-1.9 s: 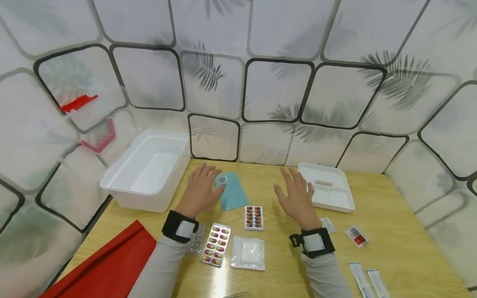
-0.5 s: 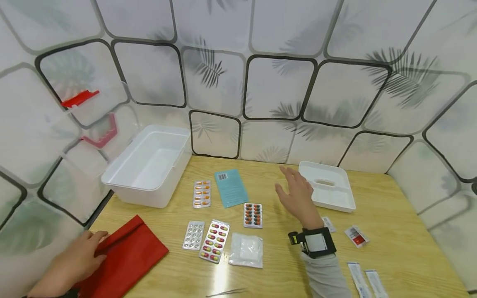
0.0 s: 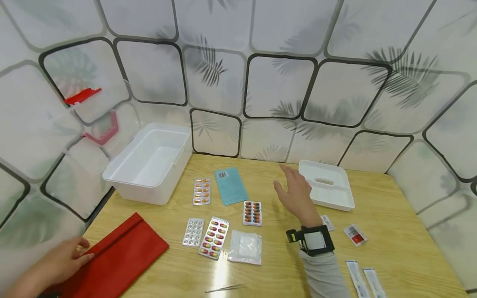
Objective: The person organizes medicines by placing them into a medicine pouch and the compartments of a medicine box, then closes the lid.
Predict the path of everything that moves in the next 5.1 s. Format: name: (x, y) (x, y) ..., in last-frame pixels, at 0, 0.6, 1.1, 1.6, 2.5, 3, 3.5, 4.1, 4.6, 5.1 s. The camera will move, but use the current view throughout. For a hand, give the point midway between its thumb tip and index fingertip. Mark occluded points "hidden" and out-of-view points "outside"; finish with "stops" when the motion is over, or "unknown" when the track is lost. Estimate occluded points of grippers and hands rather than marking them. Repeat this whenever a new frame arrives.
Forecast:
red zipper pouch: (116, 261) (131, 263) (150, 255) (183, 218) (185, 197) (182, 196) (188, 199) (194, 205) (191, 217) (187, 213)
metal tweezers: (225, 289) (225, 289) (225, 289) (225, 289) (225, 289) (219, 285) (214, 281) (205, 232) (198, 234) hidden
left hand: (92, 253) (103, 270) (135, 248) (174, 200) (181, 179) (181, 180) (184, 181) (191, 186) (200, 197) (194, 190)
right hand: (277, 173) (275, 173) (275, 173) (270, 176) (233, 233) (222, 277) (216, 278) (209, 232) (205, 228) (223, 215)

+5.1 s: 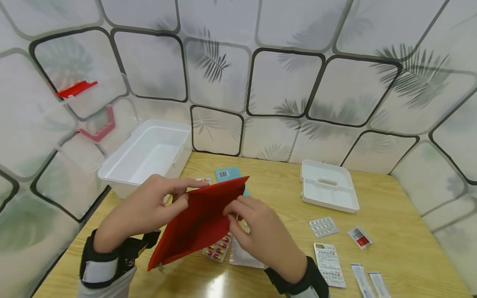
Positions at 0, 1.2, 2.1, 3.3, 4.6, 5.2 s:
red zipper pouch: (198, 221) (191, 216) (193, 216) (195, 221) (191, 213) (194, 213)
white gauze packet: (242, 255) (245, 251) (251, 233) (209, 229) (205, 218) (207, 219)
pink and yellow capsule blister pack: (218, 248) (218, 248) (218, 248) (218, 248) (217, 242) (232, 233)
left hand: (197, 191) (189, 185) (191, 187) (197, 192) (185, 183) (189, 185)
right hand: (227, 218) (248, 244) (260, 227) (217, 225) (228, 231) (233, 218)

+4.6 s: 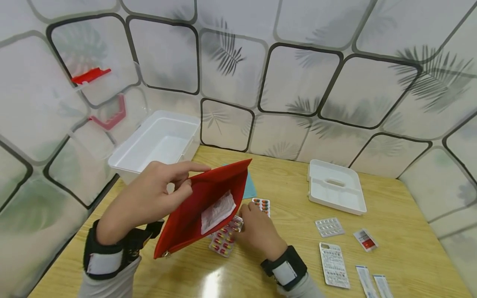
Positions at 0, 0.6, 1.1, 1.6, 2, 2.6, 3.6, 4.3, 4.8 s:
red zipper pouch: (204, 207) (207, 208) (210, 209) (213, 215) (213, 217) (210, 221) (191, 201) stops
white gauze packet: (218, 213) (220, 214) (221, 215) (227, 223) (220, 228) (224, 235) (212, 206) (212, 208) (213, 211)
pink and yellow capsule blister pack: (227, 237) (243, 229) (257, 219) (249, 215) (227, 233) hidden (204, 203) (205, 205) (207, 208)
small silver tablet blister pack: hidden hidden hidden hidden hidden hidden (209, 229) (220, 241) (225, 243)
left hand: (199, 177) (203, 179) (207, 181) (214, 187) (218, 191) (215, 190) (183, 166) (188, 168) (190, 170)
right hand: (235, 227) (242, 214) (254, 214) (252, 215) (228, 229) (226, 222) (214, 223) (219, 234) (222, 234)

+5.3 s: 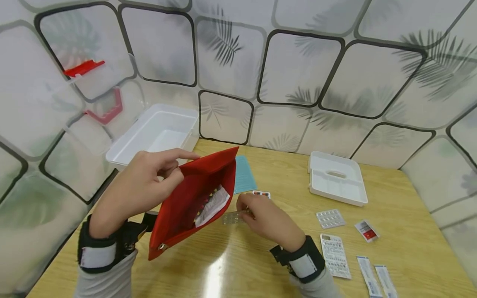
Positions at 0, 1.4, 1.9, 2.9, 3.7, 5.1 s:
red zipper pouch: (193, 199) (205, 213) (204, 210) (174, 192) (165, 188) (176, 197)
white gauze packet: (213, 206) (219, 230) (222, 219) (198, 197) (190, 191) (204, 197)
pink and yellow capsule blister pack: (206, 203) hidden (213, 214) (188, 196) (181, 191) (198, 188)
small silver tablet blister pack: (233, 218) (216, 219) hidden hidden hidden hidden
red and green capsule blister pack: (262, 195) (262, 195) (262, 195) (257, 205) (255, 203) (183, 189)
left hand: (190, 165) (210, 180) (203, 175) (163, 157) (151, 154) (177, 162)
right hand: (239, 214) (222, 212) (253, 188) (257, 201) (251, 199) (189, 192)

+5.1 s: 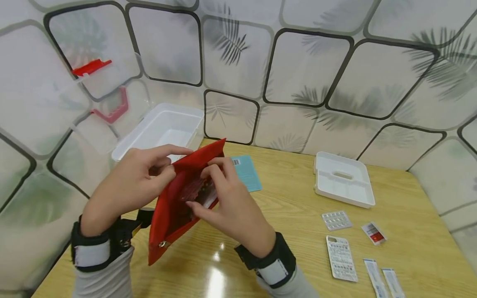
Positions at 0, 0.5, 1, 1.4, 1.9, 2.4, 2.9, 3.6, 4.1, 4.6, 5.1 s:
white gauze packet: (210, 198) (206, 202) (204, 200) (202, 199) (201, 200) (203, 201) (202, 201) (204, 201) (204, 199) (203, 199) (200, 206)
pink and yellow capsule blister pack: (204, 189) (200, 193) (195, 197) (192, 196) (192, 197) (193, 199) (193, 199) (194, 199) (195, 197) (193, 197) hidden
red and green capsule blister pack: (193, 190) (182, 210) hidden hidden hidden hidden hidden hidden hidden hidden hidden
teal sachet with barcode: (247, 173) (247, 173) (247, 173) (247, 173) (242, 174) (242, 175) (246, 173) (255, 166) (255, 162) (249, 177) (216, 185)
left hand: (184, 162) (180, 160) (173, 158) (168, 157) (170, 159) (172, 160) (172, 161) (174, 160) (175, 160) (174, 160) (180, 161)
right hand: (195, 192) (190, 194) (229, 165) (248, 168) (255, 183) (257, 191) (263, 180) (272, 160) (277, 152) (270, 152) (236, 168)

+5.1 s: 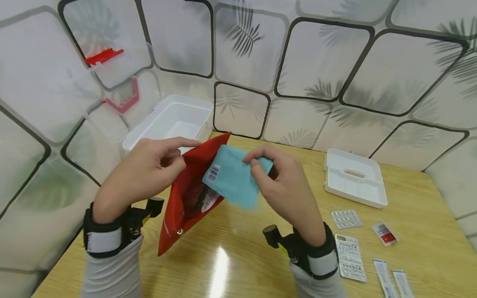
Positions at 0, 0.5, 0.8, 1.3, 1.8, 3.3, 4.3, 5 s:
red zipper pouch: (192, 190) (195, 191) (196, 191) (184, 180) (185, 179) (189, 185) (192, 184) (205, 187)
white gauze packet: (210, 199) (212, 202) (218, 197) (210, 186) (210, 184) (212, 191) (215, 190) (231, 197)
pink and yellow capsule blister pack: hidden hidden hidden (201, 183) (202, 182) (203, 188) (207, 187) (222, 196)
teal sachet with barcode: (236, 176) (198, 193) (201, 194) (191, 185) (191, 185) (194, 189) (196, 188) (205, 202)
orange and white capsule blister pack: (229, 173) (229, 173) (229, 173) (229, 173) (229, 172) (239, 180) (258, 146) (218, 185)
left hand: (191, 153) (196, 153) (189, 151) (169, 142) (170, 141) (177, 146) (180, 147) (198, 150)
right hand: (248, 162) (202, 193) (224, 169) (238, 161) (222, 176) (245, 182) (278, 147) (235, 163)

